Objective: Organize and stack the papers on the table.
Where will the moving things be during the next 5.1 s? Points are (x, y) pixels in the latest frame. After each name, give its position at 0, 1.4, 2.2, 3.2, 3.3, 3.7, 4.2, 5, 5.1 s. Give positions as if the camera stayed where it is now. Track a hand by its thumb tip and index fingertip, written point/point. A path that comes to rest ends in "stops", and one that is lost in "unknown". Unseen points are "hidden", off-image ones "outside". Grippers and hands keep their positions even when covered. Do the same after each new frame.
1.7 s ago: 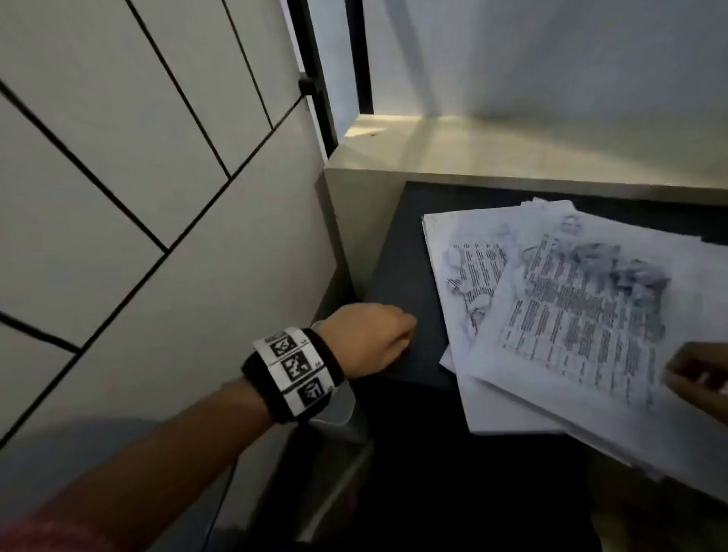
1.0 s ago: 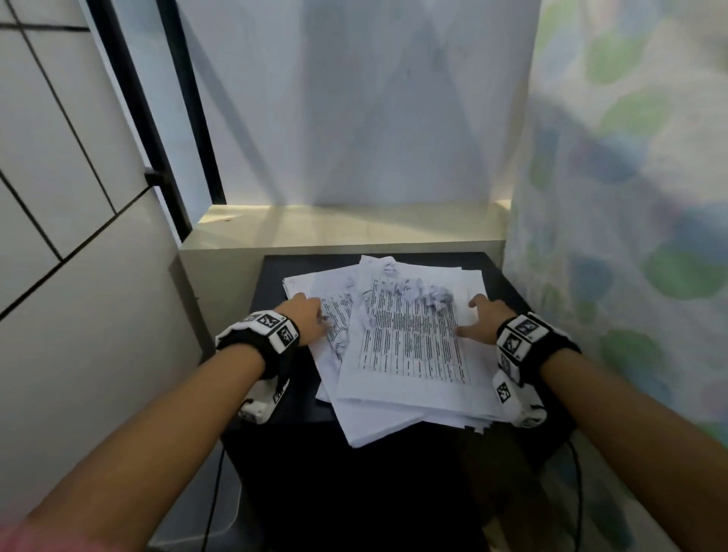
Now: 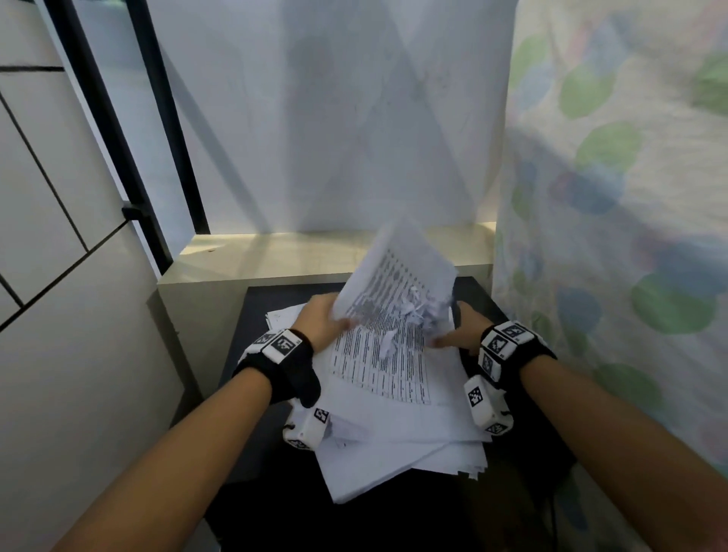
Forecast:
stack of printed papers: (392, 336) (392, 313) (389, 242) (418, 264) (404, 289) (371, 303) (382, 228) (372, 251) (377, 260)
left hand: (357, 317)/(354, 307) (357, 339)/(331, 280) (336, 255)/(332, 237) (321, 340)/(283, 303) (323, 343)/(304, 294) (310, 265)/(326, 259) (325, 202)/(317, 182) (321, 246)/(312, 224) (316, 274)/(319, 253)
right hand: (426, 344)/(450, 309) (433, 289)/(437, 276) (427, 230)/(442, 240) (457, 264)/(466, 257) (445, 283)/(451, 281) (407, 286)/(409, 288) (401, 212)/(418, 211) (390, 237)/(429, 233) (400, 251)/(427, 256)

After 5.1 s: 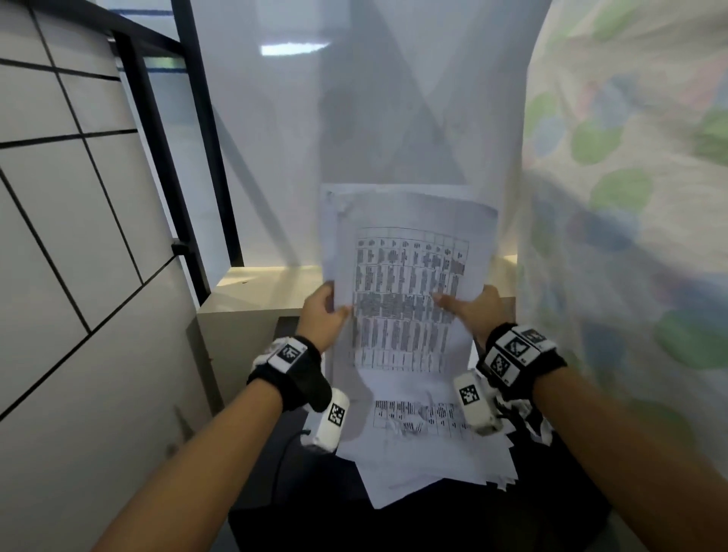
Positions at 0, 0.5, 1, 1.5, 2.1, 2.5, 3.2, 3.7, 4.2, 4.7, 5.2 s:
stack of printed papers: (404, 294) (462, 248) (456, 277) (417, 259) (413, 253) (405, 262) (401, 289) (398, 275) (441, 242) (458, 254) (474, 240)
left hand: (347, 306)/(349, 286) (395, 377)/(354, 347) (369, 346)/(366, 345) (356, 285)/(358, 282) (364, 281)/(334, 242) (370, 278)/(332, 240) (357, 283)/(329, 252) (353, 276)/(331, 252) (378, 364)/(332, 343) (377, 370)/(336, 334) (360, 344)/(363, 323)
right hand: (425, 285)/(450, 290) (487, 247)/(497, 248) (480, 276)/(491, 273) (447, 267)/(455, 252) (432, 244)/(461, 237) (428, 251)/(462, 239) (435, 272)/(450, 255) (432, 256)/(445, 249) (484, 238)/(480, 245) (497, 252)/(500, 261) (518, 241)/(519, 235)

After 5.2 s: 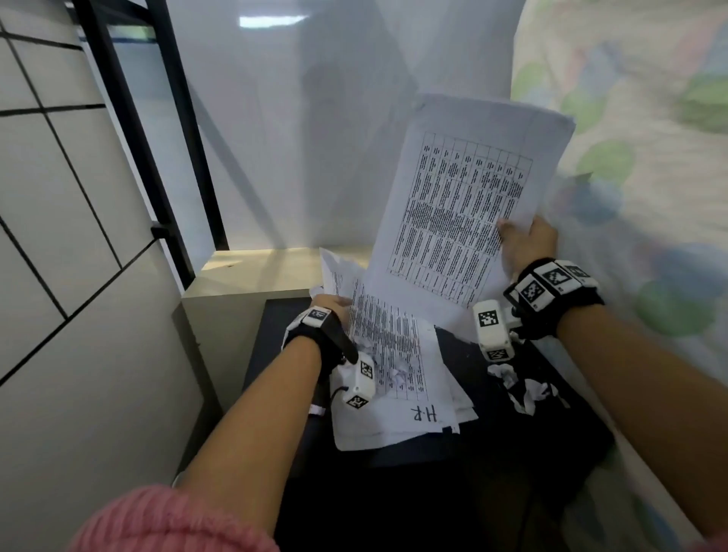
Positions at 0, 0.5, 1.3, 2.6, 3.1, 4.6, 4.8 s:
stack of printed papers: (461, 216) (472, 191) (405, 207) (329, 269) (326, 267) (321, 278) (320, 277)
left hand: (347, 324)/(350, 303) (331, 257)/(348, 227) (343, 199)/(332, 188) (286, 249)/(250, 220) (269, 238)/(249, 213) (239, 181)/(232, 144) (233, 176)/(247, 160)
right hand: (504, 216)/(505, 211) (519, 190)/(536, 193) (444, 216)/(442, 213) (348, 255)/(395, 206) (365, 232)/(382, 211) (372, 212)/(383, 182) (369, 217)/(375, 192)

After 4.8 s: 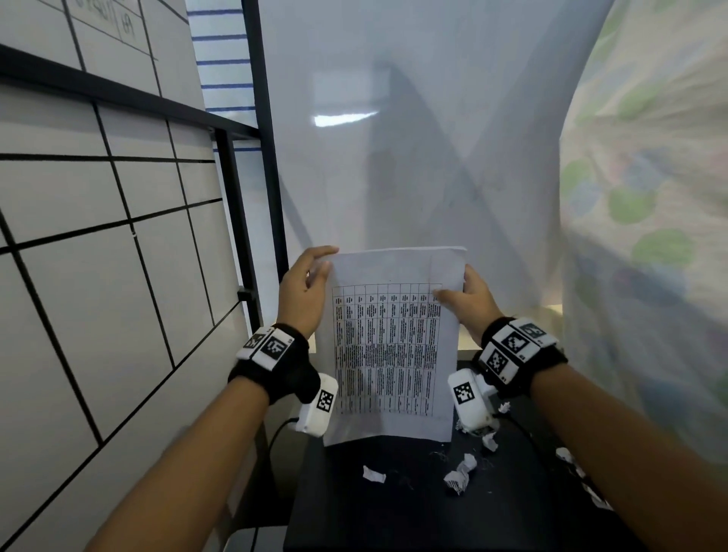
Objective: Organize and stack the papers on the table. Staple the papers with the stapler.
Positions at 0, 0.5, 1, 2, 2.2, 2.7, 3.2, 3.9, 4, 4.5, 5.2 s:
stack of printed papers: (389, 345) (386, 335) (387, 344) (381, 341) (381, 342) (389, 348) (379, 354) (390, 357) stops
black stapler: hidden hidden hidden hidden (602, 407) (532, 239) (380, 220) (314, 218) (313, 219) (336, 213) (337, 214)
left hand: (326, 259)/(337, 247) (344, 285)/(334, 272) (336, 299)/(333, 287) (336, 296)/(325, 282) (336, 297)/(325, 283) (336, 304)/(328, 280) (340, 301)/(329, 282) (344, 303)/(341, 285) (350, 304)/(345, 286) (357, 301)/(351, 274) (358, 306)/(355, 282)
right hand: (432, 292)/(438, 270) (437, 288)/(442, 268) (438, 330)/(441, 313) (591, 456)/(604, 442) (582, 386)/(595, 410) (508, 221)/(515, 227) (336, 214)/(362, 206) (286, 218)/(303, 220) (288, 223)/(301, 227) (315, 220)/(322, 229) (318, 223)/(329, 230)

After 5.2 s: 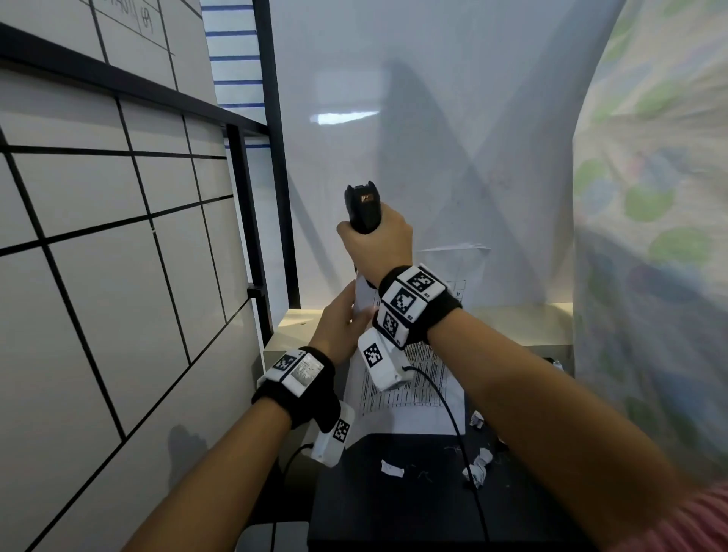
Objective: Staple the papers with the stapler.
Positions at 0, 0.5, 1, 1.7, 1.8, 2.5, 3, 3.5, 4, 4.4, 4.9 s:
stack of printed papers: (412, 353) (411, 340) (413, 341) (413, 317) (422, 294) (423, 301) (381, 303) (373, 285) (330, 387) (332, 427) (416, 420)
black stapler: (363, 211) (536, 283) (635, 432) hidden hidden hidden hidden hidden hidden hidden hidden
left hand: (381, 302)/(375, 279) (372, 302)/(371, 277) (380, 303)/(378, 280) (362, 276)/(359, 253) (365, 256)/(365, 236) (363, 231)/(348, 218) (332, 336)/(329, 322) (325, 321)/(322, 308) (296, 384)/(294, 367) (302, 421)/(297, 404) (380, 409)/(372, 401)
right hand: (343, 219)/(356, 226) (525, 255)/(524, 266) (608, 445)/(645, 449) (506, 363)/(524, 335) (479, 355)/(505, 314) (485, 350)/(479, 341) (436, 388)/(440, 375) (487, 390)/(486, 398) (393, 439)/(387, 439) (387, 468)/(394, 464) (479, 449)/(469, 434)

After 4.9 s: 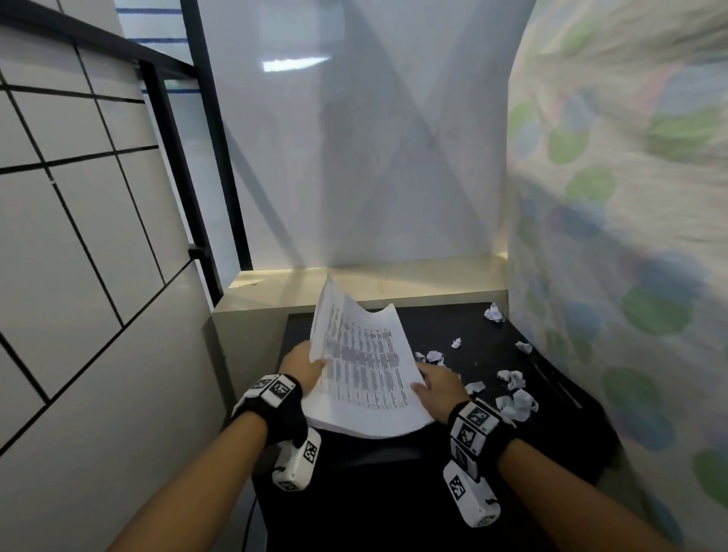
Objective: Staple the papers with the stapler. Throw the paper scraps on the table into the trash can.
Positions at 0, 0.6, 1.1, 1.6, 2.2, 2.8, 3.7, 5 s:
stack of printed papers: (362, 364) (339, 379) (342, 384) (341, 376) stops
crumpled white paper scraps: (455, 370) (455, 370) (455, 370) (455, 370) (454, 373) (451, 374) (466, 366) (478, 354)
left hand: (324, 356)/(318, 350) (304, 386)/(287, 388) (321, 370)/(310, 352) (429, 360)/(432, 344) (439, 370)/(452, 366) (418, 356)/(424, 348) (435, 376)/(432, 354) (413, 368)/(421, 356)
right hand: (415, 383)/(408, 372) (395, 395)/(398, 392) (438, 376)/(438, 372) (497, 362)/(482, 350) (471, 370)/(467, 374) (430, 374)/(422, 368) (456, 360)/(446, 356) (440, 388)/(422, 387)

